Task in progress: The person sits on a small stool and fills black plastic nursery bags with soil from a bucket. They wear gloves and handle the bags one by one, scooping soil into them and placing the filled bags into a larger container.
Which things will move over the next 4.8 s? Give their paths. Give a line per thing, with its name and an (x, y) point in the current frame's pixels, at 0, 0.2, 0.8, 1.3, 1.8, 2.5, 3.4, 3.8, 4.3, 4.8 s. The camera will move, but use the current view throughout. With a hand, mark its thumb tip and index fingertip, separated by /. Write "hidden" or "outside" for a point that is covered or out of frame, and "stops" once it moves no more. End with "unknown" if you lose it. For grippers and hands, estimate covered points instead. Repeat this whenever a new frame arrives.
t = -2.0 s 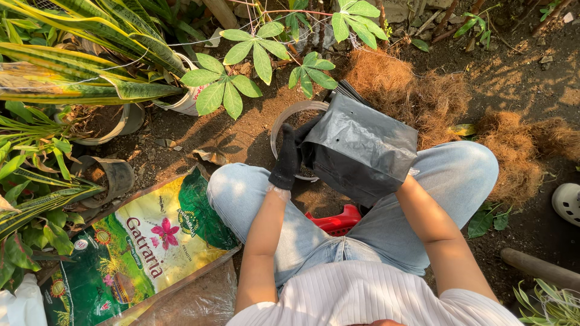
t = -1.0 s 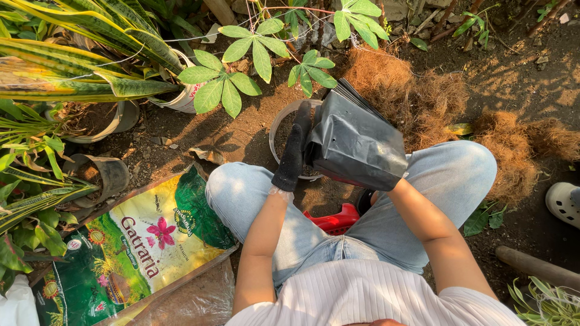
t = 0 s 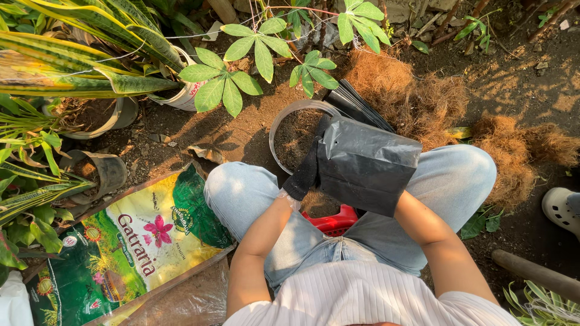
black plastic nursery bag: (367, 165) (363, 158) (362, 157) (361, 158) (360, 158) (361, 158) (360, 156) (358, 159) stops
left hand: (317, 140)/(330, 132) (313, 134)/(321, 116) (312, 131)/(319, 115) unknown
right hand: (362, 154)/(336, 153) (359, 155)/(332, 156) (353, 163)/(330, 158) unknown

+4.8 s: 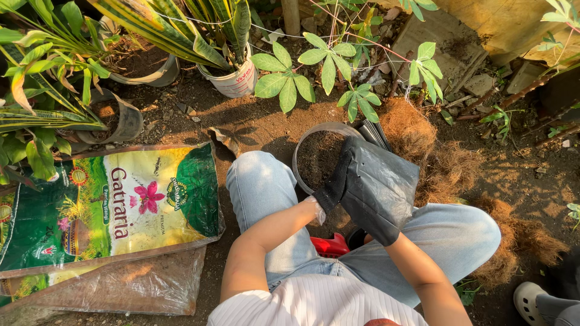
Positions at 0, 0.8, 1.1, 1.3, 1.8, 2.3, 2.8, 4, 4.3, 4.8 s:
black plastic nursery bag: (377, 188) (380, 188) (379, 186) (378, 187) (380, 187) (383, 187) (383, 188) (382, 188) (384, 188) (373, 169)
left hand: (359, 157)/(362, 147) (361, 156)/(361, 144) (361, 156)/(361, 144) (362, 157)/(362, 144) (364, 158)/(363, 144) (363, 158)/(361, 144) (363, 159)/(360, 144) (362, 161)/(356, 145) (362, 159)/(355, 142) (334, 136)/(340, 129)
right hand: (368, 174)/(349, 165) (377, 171)/(358, 161) (380, 171)/(361, 162) (380, 171)/(362, 161) (382, 172)/(364, 163) (382, 172)/(364, 164) (380, 172)/(363, 164) (373, 175)/(357, 168) (374, 182)/(357, 174) unknown

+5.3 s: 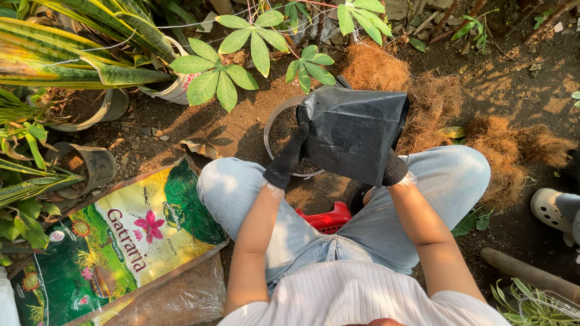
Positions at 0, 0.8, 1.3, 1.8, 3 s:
black plastic nursery bag: (352, 134) (352, 143) (326, 115) (307, 125) (218, 113)
left hand: (302, 126)/(313, 122) (310, 125)/(320, 120) (271, 115)/(283, 103) (274, 124)/(283, 113) (235, 141)/(227, 123)

